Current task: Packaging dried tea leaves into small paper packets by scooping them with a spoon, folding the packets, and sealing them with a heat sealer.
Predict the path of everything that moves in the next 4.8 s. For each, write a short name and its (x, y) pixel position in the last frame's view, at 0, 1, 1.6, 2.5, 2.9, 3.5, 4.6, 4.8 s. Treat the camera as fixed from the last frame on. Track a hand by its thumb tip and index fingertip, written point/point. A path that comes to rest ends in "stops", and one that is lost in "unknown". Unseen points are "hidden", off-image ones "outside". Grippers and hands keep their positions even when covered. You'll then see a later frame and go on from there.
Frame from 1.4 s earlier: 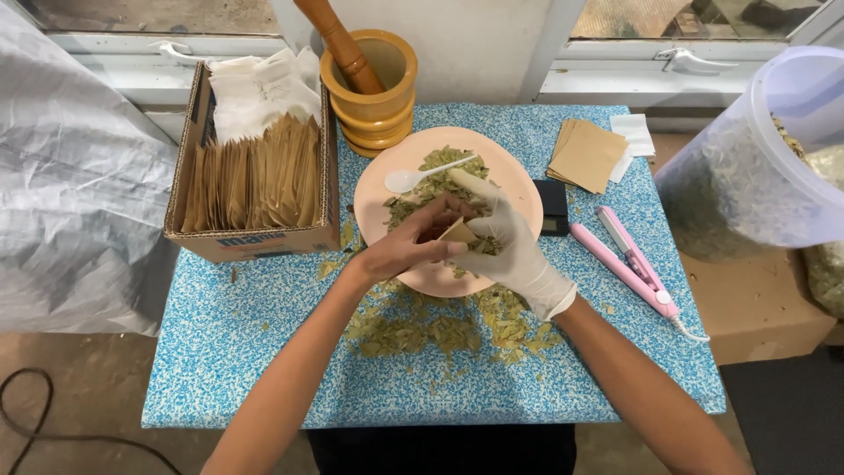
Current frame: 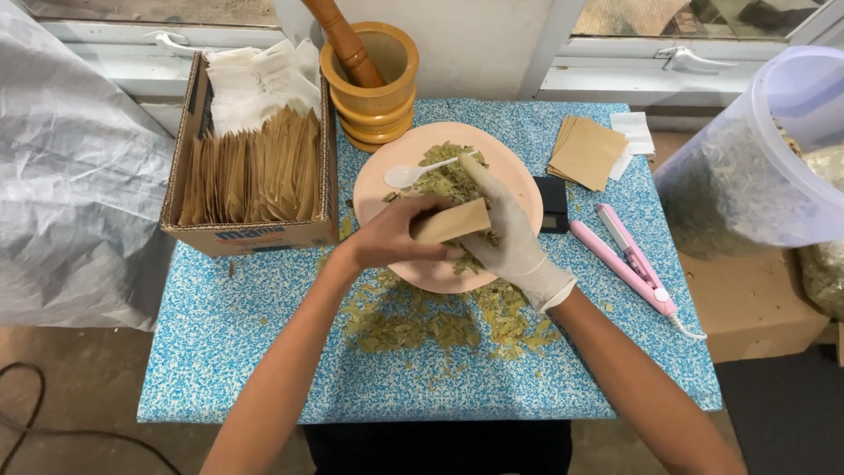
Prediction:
brown paper packet: (452, 222) (447, 222) (431, 192) (433, 207) (434, 218) (452, 198) (439, 207) (439, 205)
left hand: (457, 258)/(461, 214) (465, 260)/(468, 195) (454, 223)/(435, 163) (455, 236)/(438, 176) (448, 237)/(436, 179) (432, 227)/(424, 171) (452, 237)/(445, 182) (453, 234)/(444, 177)
right hand: (453, 231)/(467, 159) (445, 241)/(461, 201) (458, 212)/(473, 170) (446, 193)/(441, 183) (270, 102)/(291, 117) (283, 99)/(273, 99) (519, 163)/(519, 155) (522, 172)/(517, 169)

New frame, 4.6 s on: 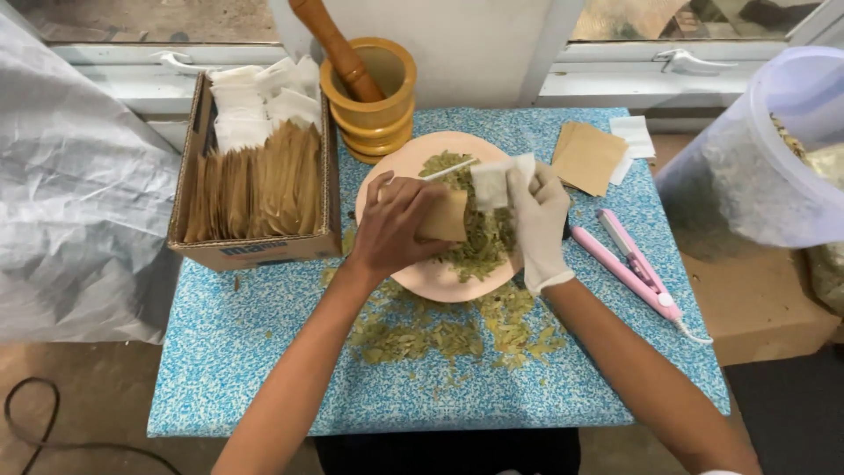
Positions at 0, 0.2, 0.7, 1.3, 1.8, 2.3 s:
white tea bag: (500, 183) (499, 193) (494, 195) (492, 200) (493, 204) (498, 207)
left hand: (455, 245)/(447, 190) (457, 241)/(445, 185) (463, 224)/(434, 170) (466, 225)/(447, 173) (468, 224)/(454, 177) (462, 227)/(457, 187)
right hand: (521, 169)/(520, 160) (523, 177)/(518, 174) (504, 187)/(510, 187) (490, 195)/(496, 197) (482, 200)/(488, 207) (467, 220)/(460, 210)

